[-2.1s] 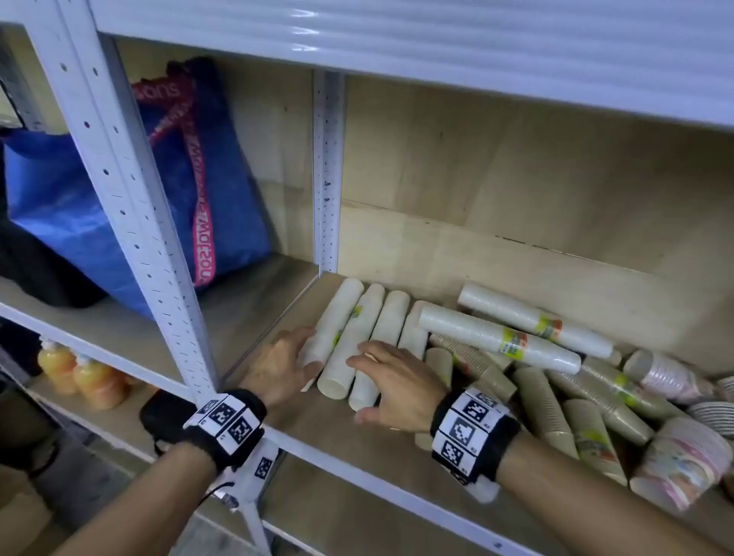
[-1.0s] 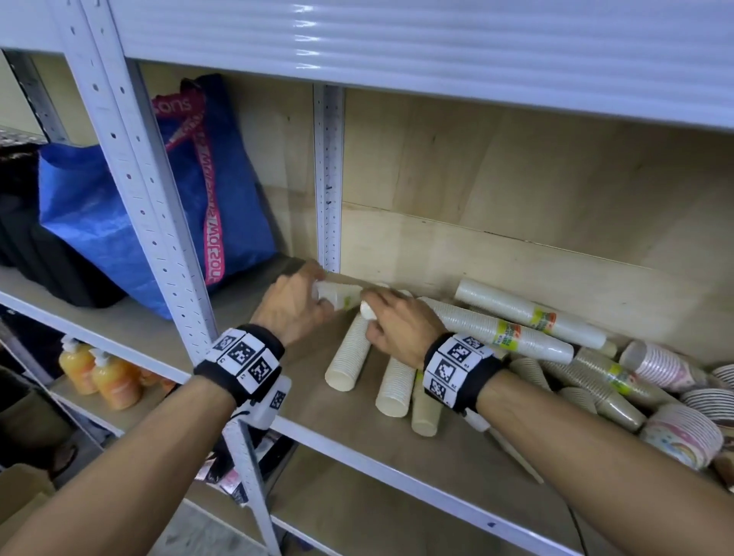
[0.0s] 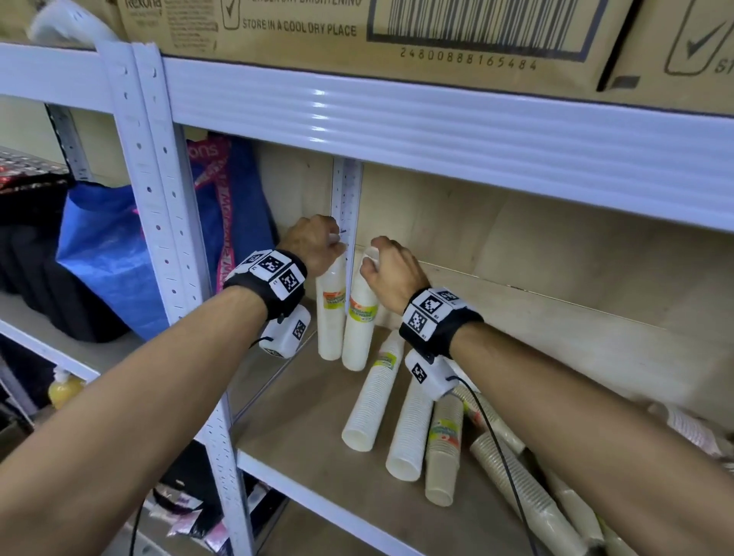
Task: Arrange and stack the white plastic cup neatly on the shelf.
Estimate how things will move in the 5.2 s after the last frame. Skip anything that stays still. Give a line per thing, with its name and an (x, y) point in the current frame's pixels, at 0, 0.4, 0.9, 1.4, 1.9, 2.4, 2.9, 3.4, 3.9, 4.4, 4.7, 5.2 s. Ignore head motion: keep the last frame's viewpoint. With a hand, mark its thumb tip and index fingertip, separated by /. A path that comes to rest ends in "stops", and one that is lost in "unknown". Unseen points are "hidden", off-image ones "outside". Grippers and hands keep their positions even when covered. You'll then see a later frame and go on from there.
white plastic cup stack: (331, 304) (340, 307) (341, 306) (358, 308) stops
white plastic cup stack: (361, 312) (367, 310) (366, 308) (380, 307) stops
white plastic cup stack: (374, 393) (374, 393) (374, 393) (374, 393) (374, 393) (389, 394) (390, 396) (397, 328) (365, 317) (364, 340) (368, 344) (369, 346)
white plastic cup stack: (512, 388) (512, 388) (512, 388) (512, 388) (512, 388) (494, 381) (499, 382) (516, 339) (420, 314) (397, 355) stops
left hand: (344, 241)/(338, 238) (356, 250)/(349, 247) (351, 254)/(352, 245) (372, 227)/(365, 212) (419, 357)/(409, 338) (398, 405)/(378, 366) (399, 404)/(380, 363) (395, 369)/(382, 331) (370, 363)/(354, 317) (372, 385)/(356, 343) (370, 348)/(362, 315) (383, 290)/(377, 275)
right hand: (368, 257)/(373, 252) (369, 256)/(375, 249) (367, 258)/(368, 245) (396, 264)/(402, 238) (499, 377)/(504, 341) (541, 423)/(546, 381) (551, 414)/(552, 381) (546, 320)/(550, 296) (435, 273)/(434, 234) (404, 317)/(394, 278) (400, 291)/(402, 270) (405, 293)/(398, 276)

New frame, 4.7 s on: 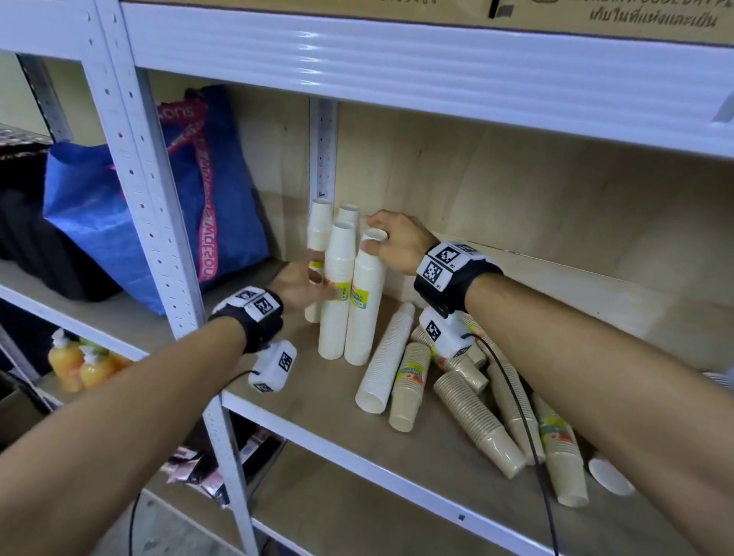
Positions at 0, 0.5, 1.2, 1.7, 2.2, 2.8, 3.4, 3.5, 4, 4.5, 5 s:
white plastic cup stack: (337, 291) (337, 291) (328, 286) (293, 275) (309, 256) stops
white plastic cup stack: (365, 298) (366, 298) (357, 290) (320, 278) (341, 256) stops
white plastic cup stack: (385, 359) (385, 359) (385, 359) (385, 359) (385, 359) (385, 359) (385, 359) (386, 359) (388, 349) (390, 284) (377, 290)
white plastic cup stack: (503, 315) (503, 315) (503, 315) (503, 315) (503, 315) (503, 315) (500, 315) (499, 316) (500, 311) (487, 259) (412, 295)
left hand: (340, 295)/(334, 267) (350, 241)/(346, 228) (340, 234)/(334, 224) (310, 230)/(303, 217) (321, 185)/(314, 169) (422, 282)/(416, 272) (409, 338)/(400, 316) (411, 342)/(399, 318) (408, 334)/(398, 310) (401, 284)/(390, 251) (394, 299)/(377, 263)
right hand: (365, 241)/(369, 223) (370, 243)/(365, 229) (357, 234)/(362, 234) (321, 229)/(326, 228) (332, 216)/(346, 203) (482, 280)/(493, 265) (538, 354)/(550, 331) (540, 354)/(550, 326) (541, 343)/(550, 322) (502, 240)/(514, 214) (419, 259)/(418, 234)

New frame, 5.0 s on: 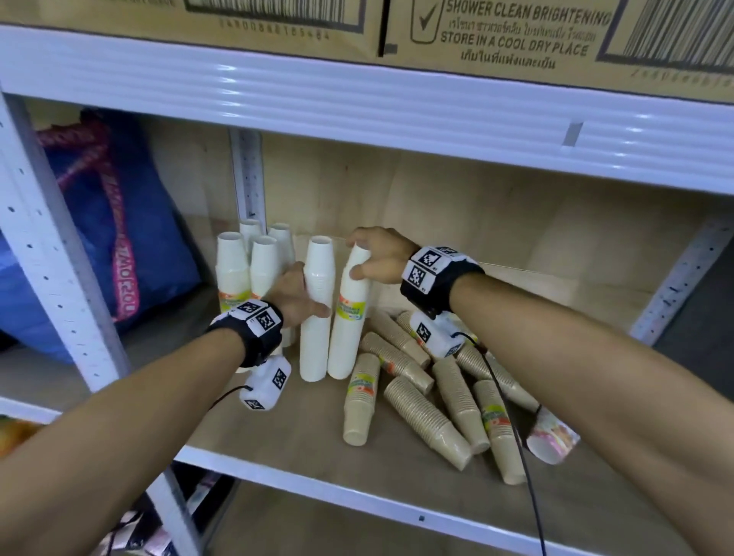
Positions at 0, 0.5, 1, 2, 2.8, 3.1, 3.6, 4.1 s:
white plastic cup stack: (317, 308) (314, 316) (315, 321) (314, 324) (313, 322) (312, 323) (251, 323) (210, 327)
white plastic cup stack: (350, 310) (343, 318) (346, 319) (345, 319) (344, 318) (343, 319) (289, 329) (243, 325)
left hand: (334, 315)/(315, 281) (329, 282)/(315, 246) (333, 264)/(327, 249) (330, 260)/(332, 248) (328, 261)/(333, 252) (332, 264)/(330, 256) (266, 263)/(267, 254) (222, 268)/(224, 257)
right hand: (353, 274)/(351, 249) (344, 267)/(349, 252) (349, 267)/(345, 248) (350, 267)/(342, 250) (348, 267)/(342, 249) (347, 266)/(340, 251) (288, 270)/(283, 256) (249, 270)/(243, 251)

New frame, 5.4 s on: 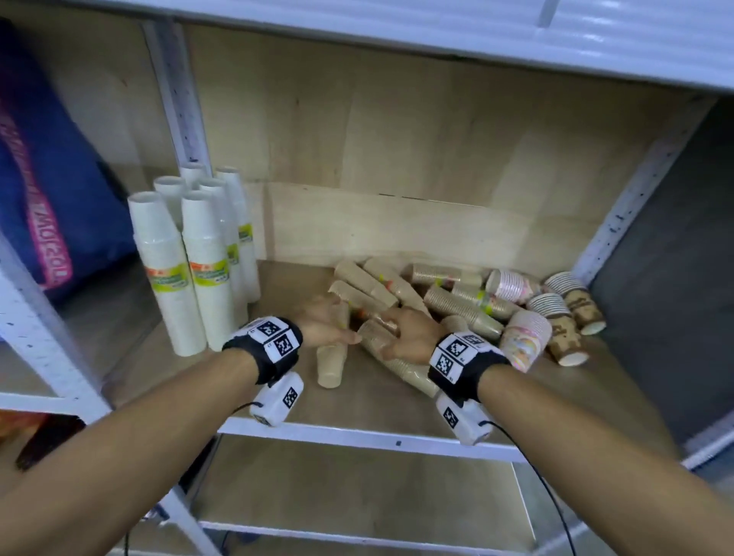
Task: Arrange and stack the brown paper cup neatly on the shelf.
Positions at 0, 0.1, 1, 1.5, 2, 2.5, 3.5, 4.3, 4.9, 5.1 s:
brown paper cup stack: (333, 346) (333, 345) (330, 316) (332, 319) (333, 315) (333, 315) (334, 312) (333, 311) (321, 303) (306, 286)
brown paper cup stack: (396, 355) (394, 355) (376, 326) (365, 323) (363, 317) (362, 317) (363, 314) (363, 313) (351, 305) (336, 287)
left hand: (367, 338)/(342, 306) (363, 347)/(337, 307) (323, 299)/(323, 289) (338, 294)/(346, 279) (349, 274)/(343, 268) (348, 279)/(349, 263) (345, 276)/(347, 261) (344, 277)/(348, 263) (331, 270)/(332, 261) (313, 252)/(309, 251)
right hand: (379, 354)/(379, 318) (381, 369)/(384, 326) (388, 320)/(386, 299) (366, 301)/(361, 280) (367, 282)/(363, 282) (365, 281)/(365, 274) (359, 283)/(368, 279) (362, 286)/(359, 267) (350, 277)/(350, 263) (336, 265)/(338, 253)

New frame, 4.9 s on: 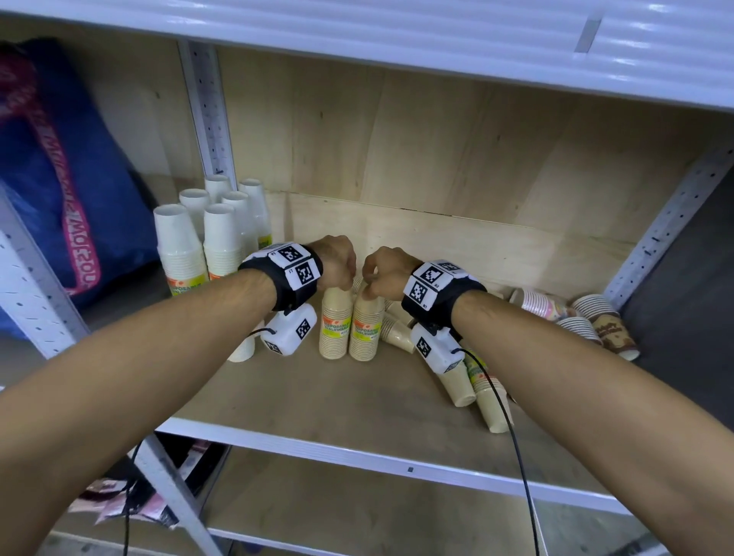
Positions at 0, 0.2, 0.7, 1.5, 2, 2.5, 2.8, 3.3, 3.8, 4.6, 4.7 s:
brown paper cup stack: (335, 322) (320, 298) (323, 251) (317, 252) stops
brown paper cup stack: (366, 326) (350, 303) (338, 258) (335, 252) stops
brown paper cup stack: (397, 332) (397, 332) (397, 332) (397, 332) (397, 332) (387, 320) (383, 319) (405, 313) (400, 301) (395, 313) (393, 313)
brown paper cup stack: (456, 382) (456, 382) (456, 382) (456, 382) (456, 382) (444, 361) (437, 361) (440, 343) (426, 322) (402, 326) (403, 326)
left hand: (347, 285)/(348, 276) (330, 267)/(326, 265) (311, 240)/(311, 230) (329, 235)/(332, 216) (392, 307)/(401, 289) (392, 346)/(401, 329) (389, 350)/(404, 327) (395, 338)/(404, 318) (394, 303)/(398, 276) (397, 282)/(387, 273) (395, 282)/(387, 274)
right hand: (366, 293)/(366, 279) (352, 280)/(355, 268) (330, 256)/(333, 248) (348, 256)/(351, 243) (428, 314)/(438, 300) (435, 367)/(454, 348) (426, 378)/(449, 348) (445, 355)/(458, 343) (426, 295)/(434, 286) (408, 294)/(412, 283) (405, 296)/(409, 285)

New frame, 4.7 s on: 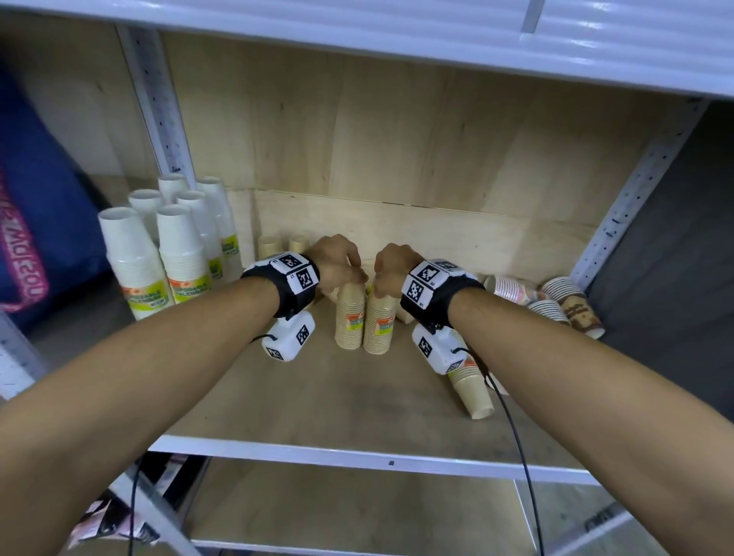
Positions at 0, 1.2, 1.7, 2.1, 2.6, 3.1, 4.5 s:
brown paper cup stack: (350, 314) (350, 317) (349, 316) (303, 302) (278, 298) (278, 298) (273, 287)
brown paper cup stack: (380, 320) (380, 319) (379, 319) (346, 309) (306, 293) (305, 293) (304, 278)
left hand: (367, 277)/(359, 269) (365, 280)/(367, 268) (360, 281)/(366, 269) (309, 263)/(311, 256) (282, 251)/(277, 248) (283, 252)/(280, 252) (369, 323)/(375, 313)
right hand: (378, 290)/(382, 278) (383, 285)/(386, 265) (379, 286)/(381, 274) (345, 279)/(354, 270) (302, 268)/(306, 252) (306, 260)/(308, 246) (378, 301)/(381, 297)

